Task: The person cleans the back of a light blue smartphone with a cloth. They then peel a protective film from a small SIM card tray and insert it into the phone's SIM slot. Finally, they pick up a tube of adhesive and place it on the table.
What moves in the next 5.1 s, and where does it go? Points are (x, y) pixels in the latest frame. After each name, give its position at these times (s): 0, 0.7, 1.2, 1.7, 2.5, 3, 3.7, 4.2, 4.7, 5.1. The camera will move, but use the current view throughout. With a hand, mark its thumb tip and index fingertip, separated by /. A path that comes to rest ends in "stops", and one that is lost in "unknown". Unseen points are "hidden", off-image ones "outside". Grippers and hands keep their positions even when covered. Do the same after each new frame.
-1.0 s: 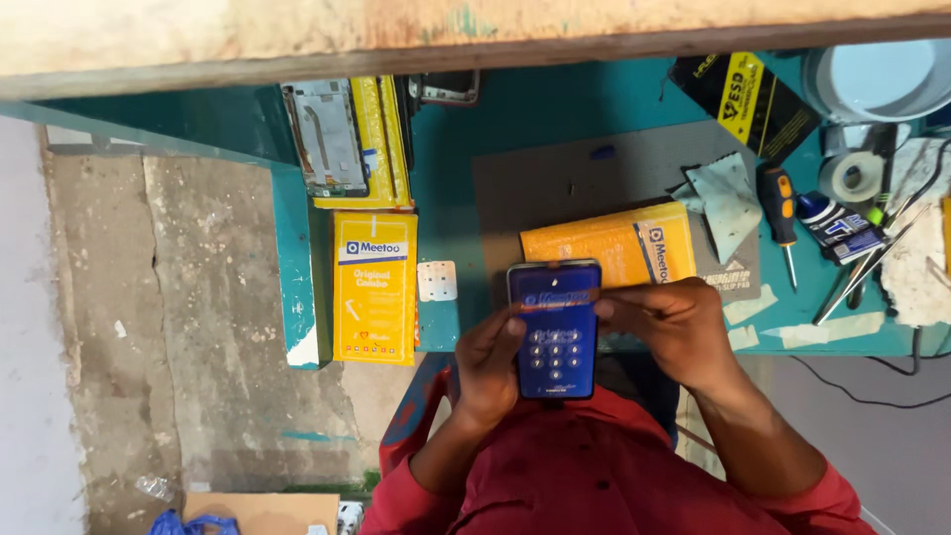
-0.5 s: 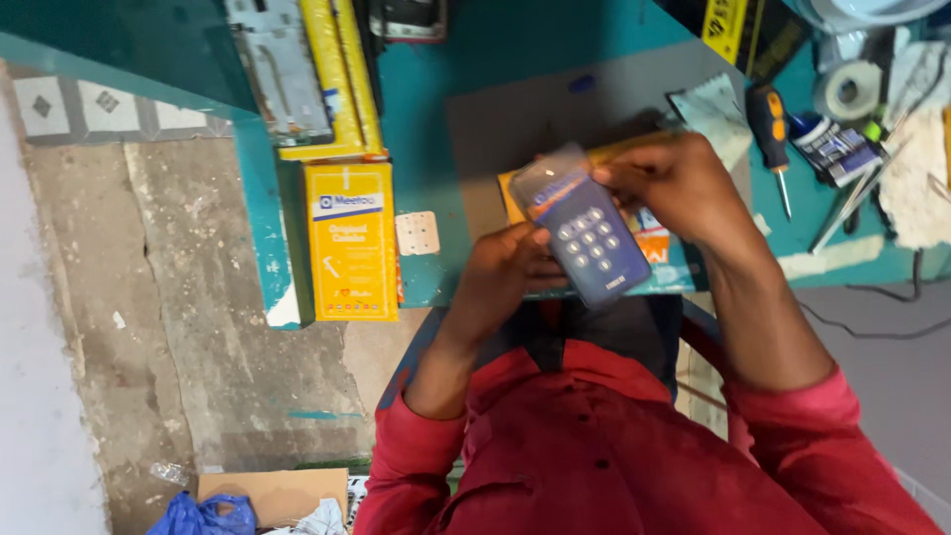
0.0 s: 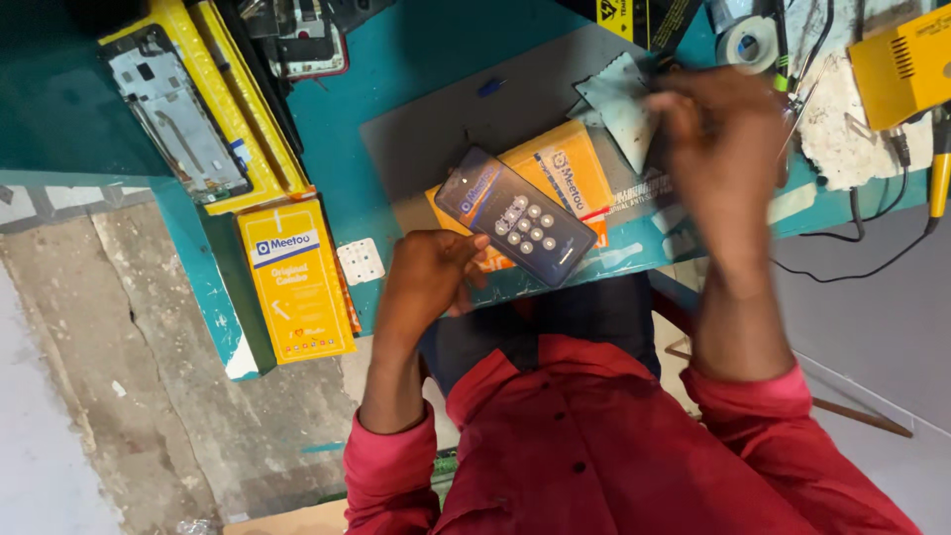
black and blue adhesive tube: (746, 100) (806, 105) (690, 174) (687, 222) (688, 228) (693, 230) (703, 242) (699, 239) (694, 236) (679, 223)
small blue tube cap: (489, 86) (500, 159) (511, 234) (584, 258) (575, 261) (578, 262) (581, 261) (579, 258) hidden hidden
left hand: (479, 235)/(480, 260) (509, 91)/(507, 74) (571, 219)/(571, 186) (590, 283)/(597, 243) (588, 277)/(594, 252) (592, 283)/(599, 254) (589, 282)/(595, 256) (589, 279)/(593, 257) stops
right hand: (663, 111)/(666, 96) (790, 123)/(834, 120) (690, 172)/(712, 143) (690, 220)/(724, 187) (680, 226)/(724, 195) (685, 231)/(728, 199) (690, 226)/(753, 215) (688, 225)/(747, 214) (688, 231)/(740, 200) (675, 216)/(709, 192)

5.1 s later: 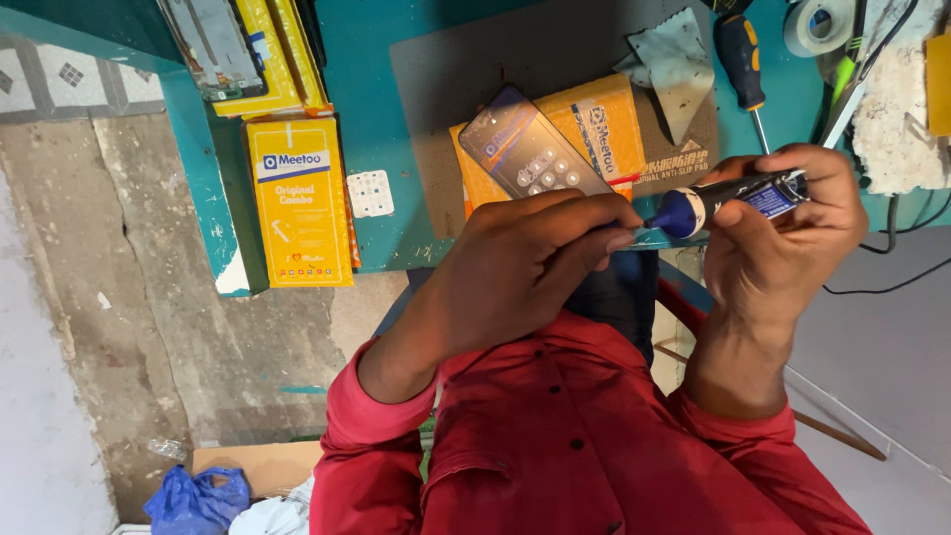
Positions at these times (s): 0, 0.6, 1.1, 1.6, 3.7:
black and blue adhesive tube: (728, 202) (749, 236) (716, 207) (691, 230) (787, 26)
left hand: (620, 242)/(634, 217) (623, 254)/(633, 230) (620, 252)/(669, 185) (591, 253)/(617, 216) unknown
right hand: (722, 196)/(764, 176) (738, 209)/(803, 206) (689, 203)/(726, 183) (674, 226)/(715, 199) (802, 76)/(866, 24)

